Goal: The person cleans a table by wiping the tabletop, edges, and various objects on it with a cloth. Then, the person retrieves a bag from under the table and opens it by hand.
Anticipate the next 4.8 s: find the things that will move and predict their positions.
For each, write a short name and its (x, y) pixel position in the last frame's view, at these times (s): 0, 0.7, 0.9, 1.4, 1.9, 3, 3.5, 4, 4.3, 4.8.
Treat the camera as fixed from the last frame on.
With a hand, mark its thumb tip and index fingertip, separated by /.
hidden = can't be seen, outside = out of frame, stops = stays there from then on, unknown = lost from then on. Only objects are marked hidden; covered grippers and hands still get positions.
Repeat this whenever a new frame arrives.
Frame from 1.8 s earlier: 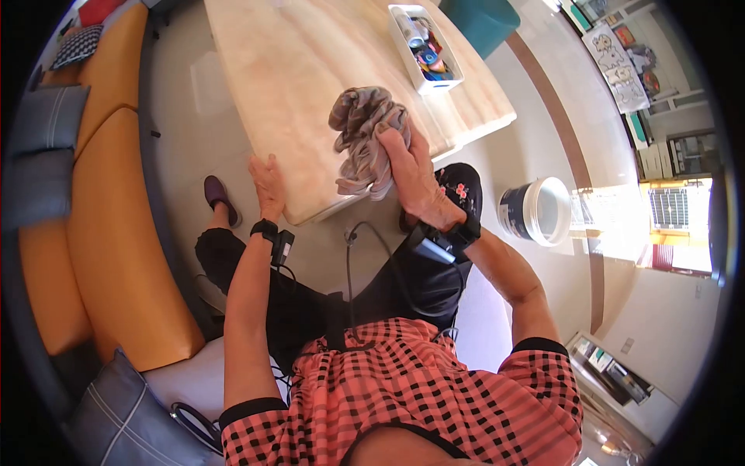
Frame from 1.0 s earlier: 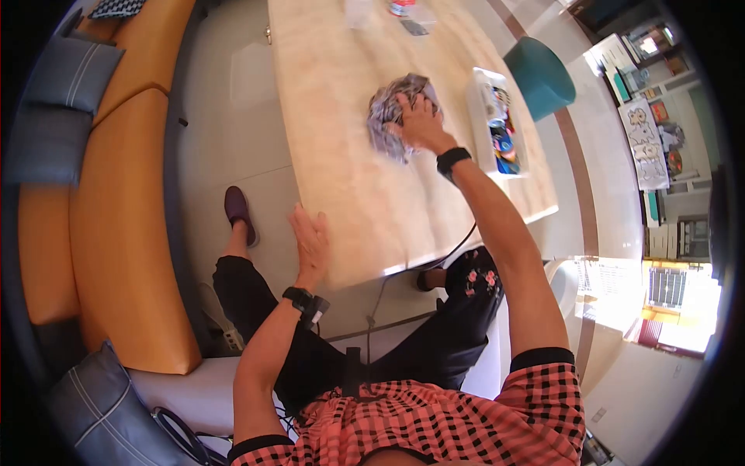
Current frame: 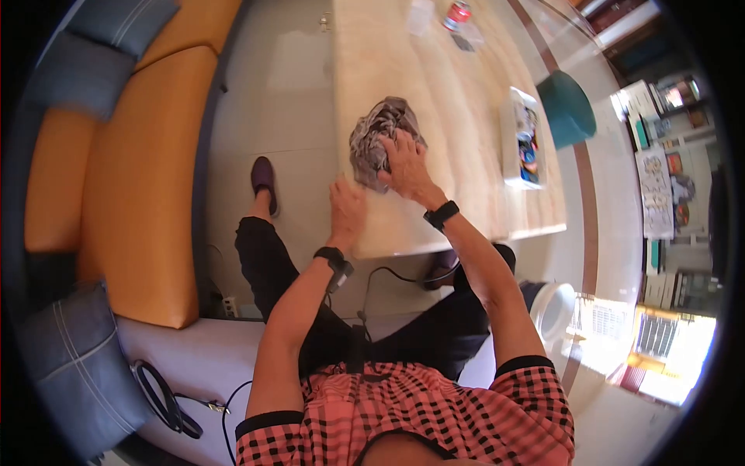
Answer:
grey-brown striped cloth: (382, 137) (466, 102) (467, 79) (472, 76) (471, 148) (435, 209) (405, 197) (361, 137) (350, 95) (342, 73)
left hand: (359, 188)/(342, 174) (361, 188)/(345, 174) (360, 190)/(344, 173) (361, 187)/(349, 175) (362, 189)/(343, 178) (367, 181)/(351, 177) (353, 176)/(334, 167) (308, 195)/(302, 189) (321, 191)/(319, 184) (320, 183)/(320, 177)
right hand: (382, 172)/(383, 137) (455, 109)/(474, 93) (457, 81)/(479, 74) (455, 81)/(479, 73) (448, 168)/(472, 142) (410, 238)/(435, 201) (387, 224)/(406, 182) (342, 165)/(358, 118) (337, 116)/(349, 76) (335, 82)/(343, 44)

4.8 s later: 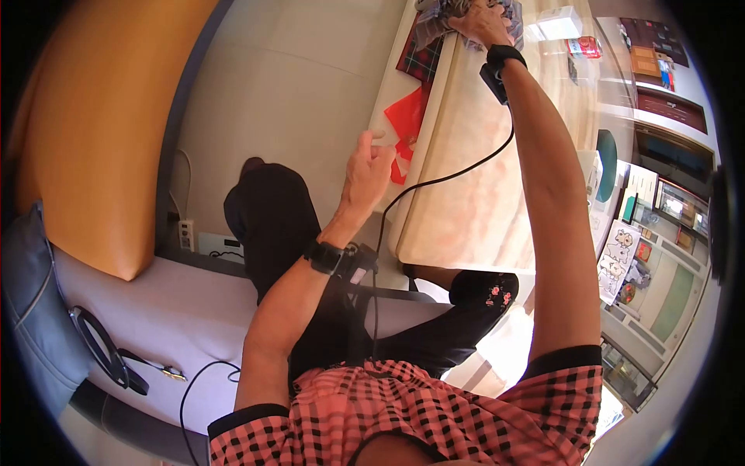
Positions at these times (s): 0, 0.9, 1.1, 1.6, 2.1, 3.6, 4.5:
grey-brown striped cloth: (463, 19) (420, 155) (417, 122) (431, 71) (443, 28) (469, 23) (497, 20)
left hand: (390, 150)/(386, 136) (362, 140)/(364, 142) (366, 143)/(369, 141) (371, 165)/(372, 168) (337, 198)/(340, 206) (364, 28)/(355, 43) outside
right hand: (450, 23)/outside (411, 195)/(412, 165) (432, 128)/(434, 92) (449, 57)/(456, 27) (442, 49)/(447, 22) (456, 49)/(462, 21) (497, 44)/(514, 31)

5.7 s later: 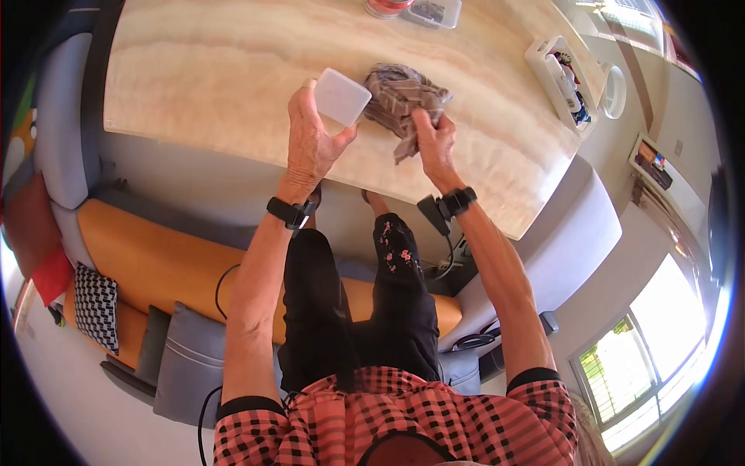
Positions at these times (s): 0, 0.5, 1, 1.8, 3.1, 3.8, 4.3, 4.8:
grey-brown striped cloth: (403, 100) (294, 94) (343, 61) (329, 102) (405, 156) (388, 131) (386, 129) (416, 148)
white translucent square plastic box: (341, 97) (337, 96) (334, 96) hidden (402, 98) (516, 95) stops
left hand: (355, 125)/(315, 79) (342, 119)/(317, 89) (347, 127)/(307, 83) (344, 124)/(313, 90) (412, 128)/(391, 69) (514, 116)/(520, 69) (514, 108)/(513, 53) (447, 43)/(426, 19)
right hand: (417, 114)/(412, 117) (307, 119)/(310, 68) (359, 56)/(369, 67) (342, 145)/(347, 112) (420, 138)/(403, 130) (430, 144)/(419, 152) stops

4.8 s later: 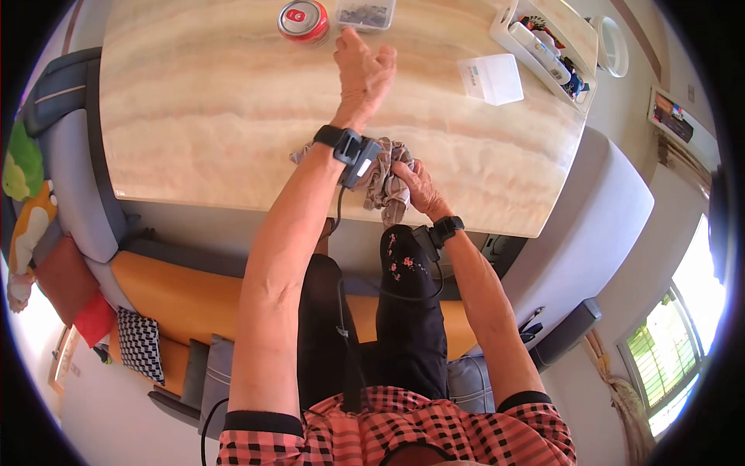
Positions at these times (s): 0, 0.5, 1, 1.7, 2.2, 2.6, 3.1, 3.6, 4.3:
grey-brown striped cloth: (382, 172) (380, 170) (358, 166) (281, 114) (318, 105) (309, 110) (270, 109) (419, 116) (301, 15)
red drink can: (304, 21) (304, 21) (309, 18) (295, 82) (288, 128) (284, 135) (285, 143) (292, 145) (291, 146)
small clear container with dark contents: (364, 13) outside stops
left hand: (385, 50)/(355, 33) (419, 70)/(414, 35) (318, 19)/outside (300, 122)/(270, 87) (296, 151)/(266, 109) (300, 153)/(266, 119) (308, 152)/(265, 124) (306, 155)/(272, 123) (302, 158)/(268, 118)
right hand: (395, 170)/(391, 176) (394, 171)/(392, 176) (394, 166)/(388, 170) (288, 119)/(288, 97) (332, 106)/(339, 101) (312, 101)/(319, 98) (295, 114)/(276, 99) (438, 130)/(441, 119) (290, 11)/outside

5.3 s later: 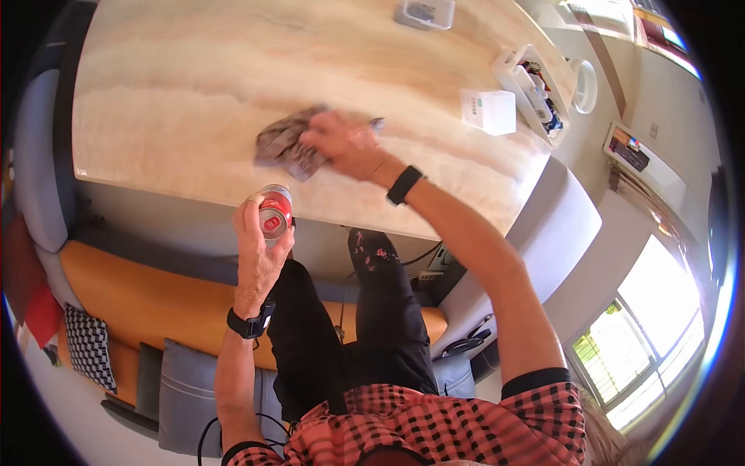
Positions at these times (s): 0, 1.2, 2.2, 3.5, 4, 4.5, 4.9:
grey-brown striped cloth: (297, 140) (393, 133) (209, 66) (482, 212) (420, 215) (182, 155) (122, 161)
red drink can: (274, 214) (407, 19) (343, 29) (343, 29) (343, 29) (343, 29) hidden
left hand: (289, 227)/(264, 196) (413, 38)/outside (178, 187)/(159, 173) (192, 181)/(160, 148) (198, 183)/(173, 150) (141, 243)/(141, 231) (92, 197)/(91, 185)
right hand: (326, 151)/(309, 140) (382, 171)/(408, 141) (165, 53)/(175, 19) (472, 234)/(494, 231) (397, 230)/(420, 229) (157, 197)/(164, 174) (125, 193)/(124, 171)

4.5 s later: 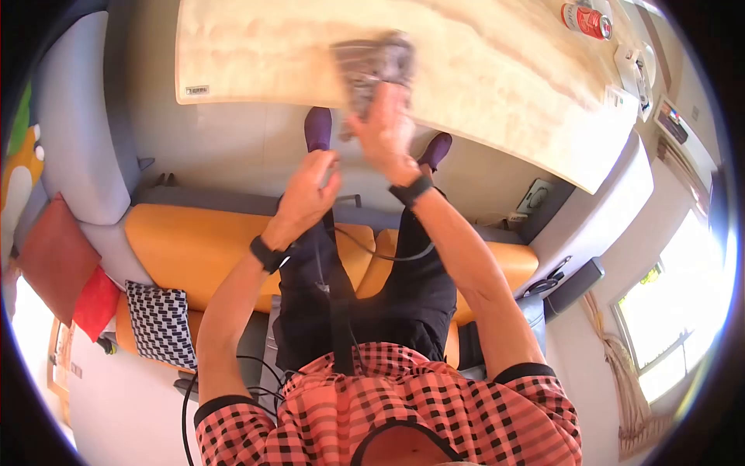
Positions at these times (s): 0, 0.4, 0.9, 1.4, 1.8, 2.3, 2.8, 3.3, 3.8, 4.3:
grey-brown striped cloth: (375, 72) (278, 73) (524, 134) (459, 144) (474, 146) (474, 146) (474, 146) (474, 146) (474, 146) (475, 115)
left hand: (334, 172)/(337, 156) (274, 103)/(271, 85) (405, 63)/(398, 33) (405, 63)/(400, 31) (409, 63)/(405, 32) (412, 65)/(407, 33) (410, 71)/(412, 43) (421, 88)/(422, 56) (409, 73)/(417, 54) (409, 73)/(414, 52)
right hand: (352, 117)/(375, 88) (300, 109)/(309, 79) (553, 114)/(566, 112) (489, 141)/(511, 128) (439, 296)/(444, 291) (417, 344)/(420, 345) (399, 188)/(400, 188) (395, 163)/(394, 158) (403, 190)/(402, 184) (484, 132)/(502, 128)

